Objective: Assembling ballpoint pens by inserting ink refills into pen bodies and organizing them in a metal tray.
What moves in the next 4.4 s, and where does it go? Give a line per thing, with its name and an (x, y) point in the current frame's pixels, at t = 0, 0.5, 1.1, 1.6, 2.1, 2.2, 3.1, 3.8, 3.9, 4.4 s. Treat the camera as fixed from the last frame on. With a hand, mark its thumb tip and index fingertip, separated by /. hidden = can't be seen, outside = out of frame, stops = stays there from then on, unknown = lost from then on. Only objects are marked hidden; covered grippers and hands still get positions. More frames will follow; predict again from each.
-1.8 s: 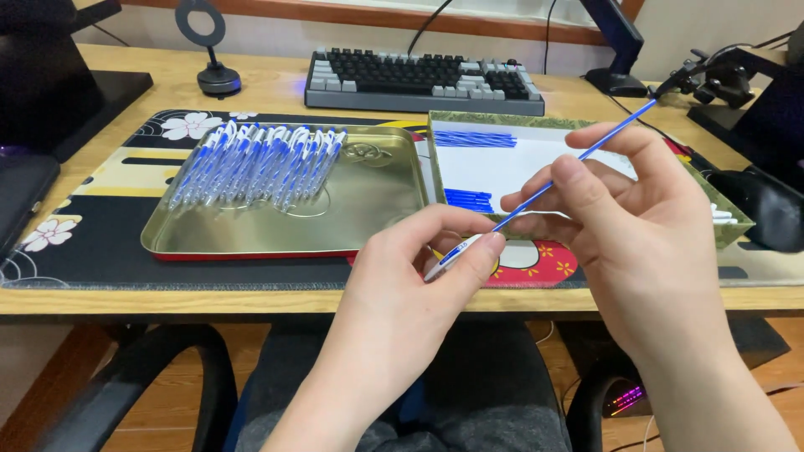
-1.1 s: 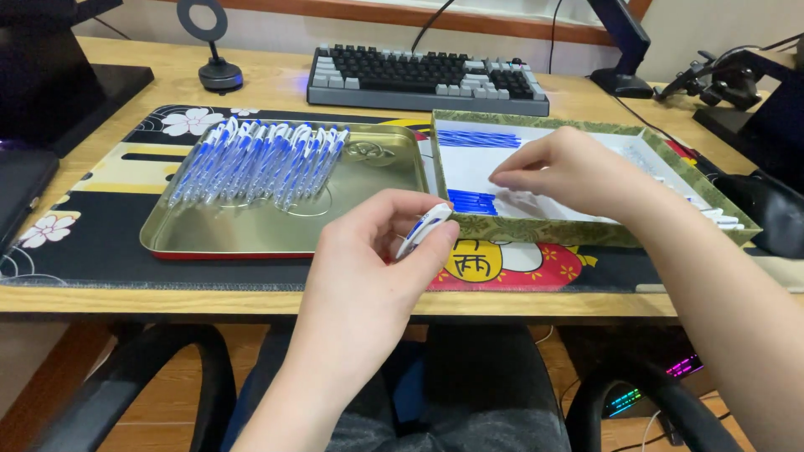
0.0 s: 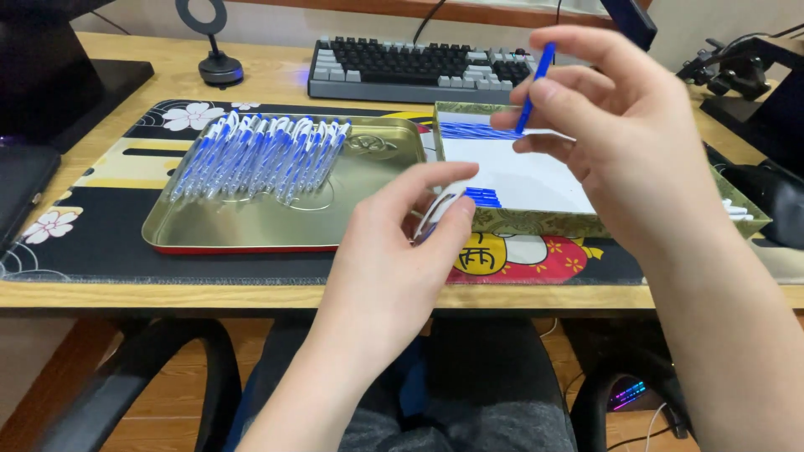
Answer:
clear pen barrel with white clip: (432, 218) (474, 156) (459, 163) (448, 161) (454, 179) (441, 179) (444, 187) (453, 158) (378, 105) hidden
blue pen plunger: (535, 88) (570, 67) (540, 92) (505, 114) (482, 67) (435, 62) (398, 127) (442, 59) outside hidden
left hand: (466, 201)/(481, 169) (515, 141)/(511, 136) (490, 150)/(495, 139) (481, 149)/(489, 139) (462, 127)/(446, 68) (437, 121)/(412, 59) (439, 161)/(394, 116) (474, 146)/(461, 146) (396, 93)/(385, 85) (295, 127)/(264, 129)
right hand: (535, 84)/(530, 41) (561, 63)/(569, 27) (543, 83)/(526, 65) (504, 124)/(474, 114) (492, 189)/(492, 117) (483, 211)/(481, 147) (517, 217)/(490, 202) (520, 215)/(486, 201) (530, 212)/(492, 200) (620, 135)/(581, 142)

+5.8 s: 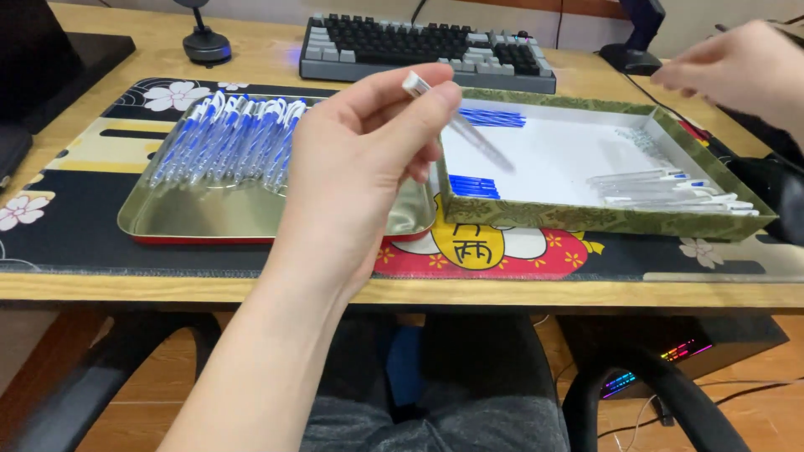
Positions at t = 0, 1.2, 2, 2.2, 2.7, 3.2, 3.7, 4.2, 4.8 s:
clear pen barrel with white clip: (460, 123) (465, 187) (474, 188) (431, 185) (389, 178) (398, 186) (462, 168) (498, 167) (456, 179)
thin blue ink refill: hidden hidden hidden hidden hidden (498, 116) (642, 50) (625, 68) (517, 119)
left hand: (459, 94)/(463, 79) (512, 178)/(509, 174) (508, 186)/(513, 168) (455, 185)/(472, 176) (411, 180)/(434, 176) (420, 183)/(433, 174) (471, 179)/(469, 164) (505, 182)/(510, 165) (462, 194)/(465, 178)
right hand: (655, 73)/(658, 83) (629, 98)/(635, 94) (532, 161)/(518, 150) (553, 62)/(541, 64) (479, 119)/(485, 130) (496, 122)/(498, 126) (610, 83)/(598, 89) (619, 65)/(623, 65) (493, 138)/(480, 152)

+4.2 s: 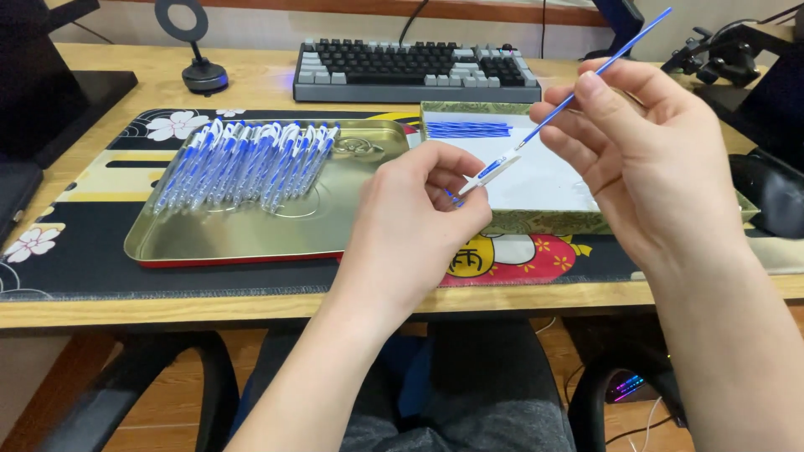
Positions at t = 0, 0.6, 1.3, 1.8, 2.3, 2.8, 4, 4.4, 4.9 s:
clear pen barrel with white clip: (475, 182) (436, 195) (428, 192) (429, 199) (454, 184) (472, 174) (458, 175) (456, 181) (457, 170)
thin blue ink refill: (587, 84) (490, 136) hidden hidden hidden hidden hidden hidden hidden
blue pen plunger: hidden hidden (463, 190) (468, 177) (536, 99) (547, 87) (522, 111) (511, 134) (528, 157)
left hand: (482, 196)/(487, 179) (442, 209)/(445, 193) (436, 200)/(435, 188) (435, 206)/(438, 196) (464, 194)/(466, 178) (477, 191)/(480, 167) (461, 189)/(469, 161) (459, 189)/(476, 162) (463, 177)/(449, 96)
right hand: (580, 81)/(585, 81) (469, 155)/(459, 168) (469, 185)/(468, 194) (470, 180)/(475, 178) (529, 102)/(525, 100) (555, 80)/(552, 73) (547, 90)/(530, 100) (520, 127)/(513, 138) (542, 161)/(524, 178)

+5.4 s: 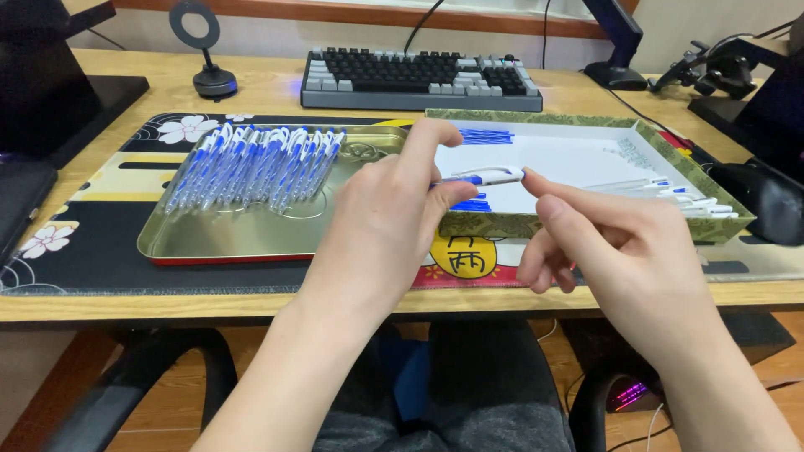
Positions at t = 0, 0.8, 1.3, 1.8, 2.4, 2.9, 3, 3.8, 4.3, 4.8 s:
clear pen barrel with white clip: (462, 181) (471, 190) (483, 190) (293, 133) hidden hidden hidden hidden hidden hidden
clear pen barrel with white clip: hidden hidden hidden hidden hidden hidden hidden (621, 188) (632, 156) (464, 154)
left hand: (469, 192)/(456, 150) (483, 201)/(471, 164) (493, 202)/(483, 152) (291, 141)/(292, 129) (200, 145)/(202, 151) (247, 141)/(243, 152) (251, 138)/(242, 164) (329, 141)/(331, 153) (456, 175)/(460, 184) (434, 186)/(442, 162)
right hand: (547, 203)/(513, 185) (574, 230)/(538, 185) (577, 230)/(547, 183) (652, 216)/(613, 194) (624, 171)/(581, 161) (617, 183)/(574, 177) (621, 186)/(577, 179) (615, 180)/(612, 186) (609, 147)/(606, 155) (537, 129)/(524, 131)

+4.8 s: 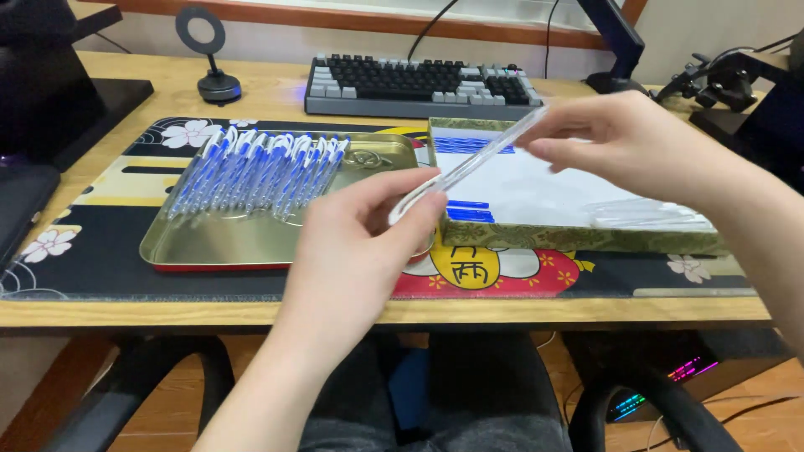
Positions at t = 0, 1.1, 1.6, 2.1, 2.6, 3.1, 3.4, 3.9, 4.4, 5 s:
clear pen barrel with white clip: (467, 166) (368, 237) (413, 290) (444, 279) (452, 298) (455, 293) (453, 246) (446, 189) (440, 198) (420, 198)
small metal spring: hidden hidden hidden hidden (536, 244) (520, 260) (505, 217) hidden hidden hidden
left hand: (439, 199)/(446, 174) (357, 211)/(375, 200) (424, 256)/(419, 254) (480, 294)/(454, 284) (488, 292)/(497, 275) (481, 299)/(491, 274) (470, 252)/(487, 235) (464, 191)/(475, 181) (461, 199)/(471, 187) (440, 196)/(452, 188)
right hand: (540, 142)/(527, 143) (606, 167)/(600, 159) (756, 129)/(762, 136) (678, 108)/(676, 112) (537, 245)/(526, 235) (515, 271)/(503, 260) (502, 230)/(487, 210) (485, 153)/(491, 163) (485, 141)/(489, 146) (489, 138)/(492, 137)

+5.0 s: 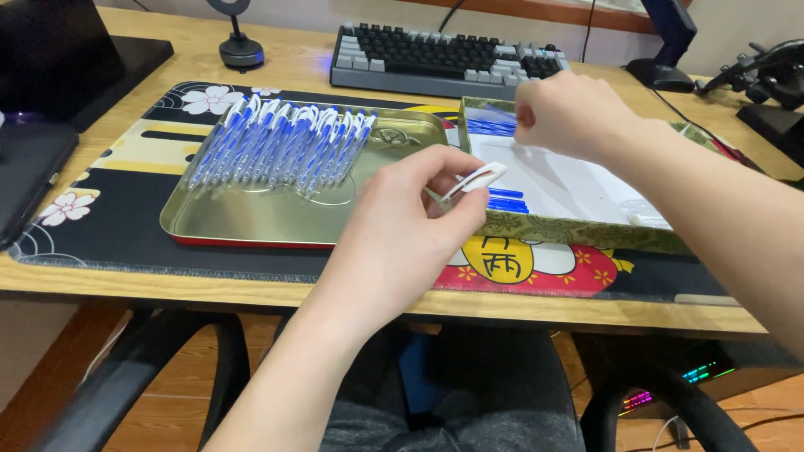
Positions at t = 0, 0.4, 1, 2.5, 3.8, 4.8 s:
clear pen barrel with white clip: (460, 190) (480, 189) (511, 181) (476, 191) (513, 231) (512, 184)
thin blue ink refill: hidden (609, 99) (662, 105) hidden hidden hidden
blue pen plunger: (504, 193) (504, 193) hidden (510, 191) (616, 179) (571, 154)
left hand: (484, 189)/(495, 181) (511, 185)/(509, 178) (550, 179)/(538, 176) (517, 184)/(510, 189) (578, 214)/(582, 216) (535, 184)/(545, 173)
right hand: (526, 125)/(529, 124) (622, 106)/(594, 93) (660, 104)/(638, 111) (517, 191)/(515, 196) (649, 167)/(621, 153) (599, 138)/(581, 143)

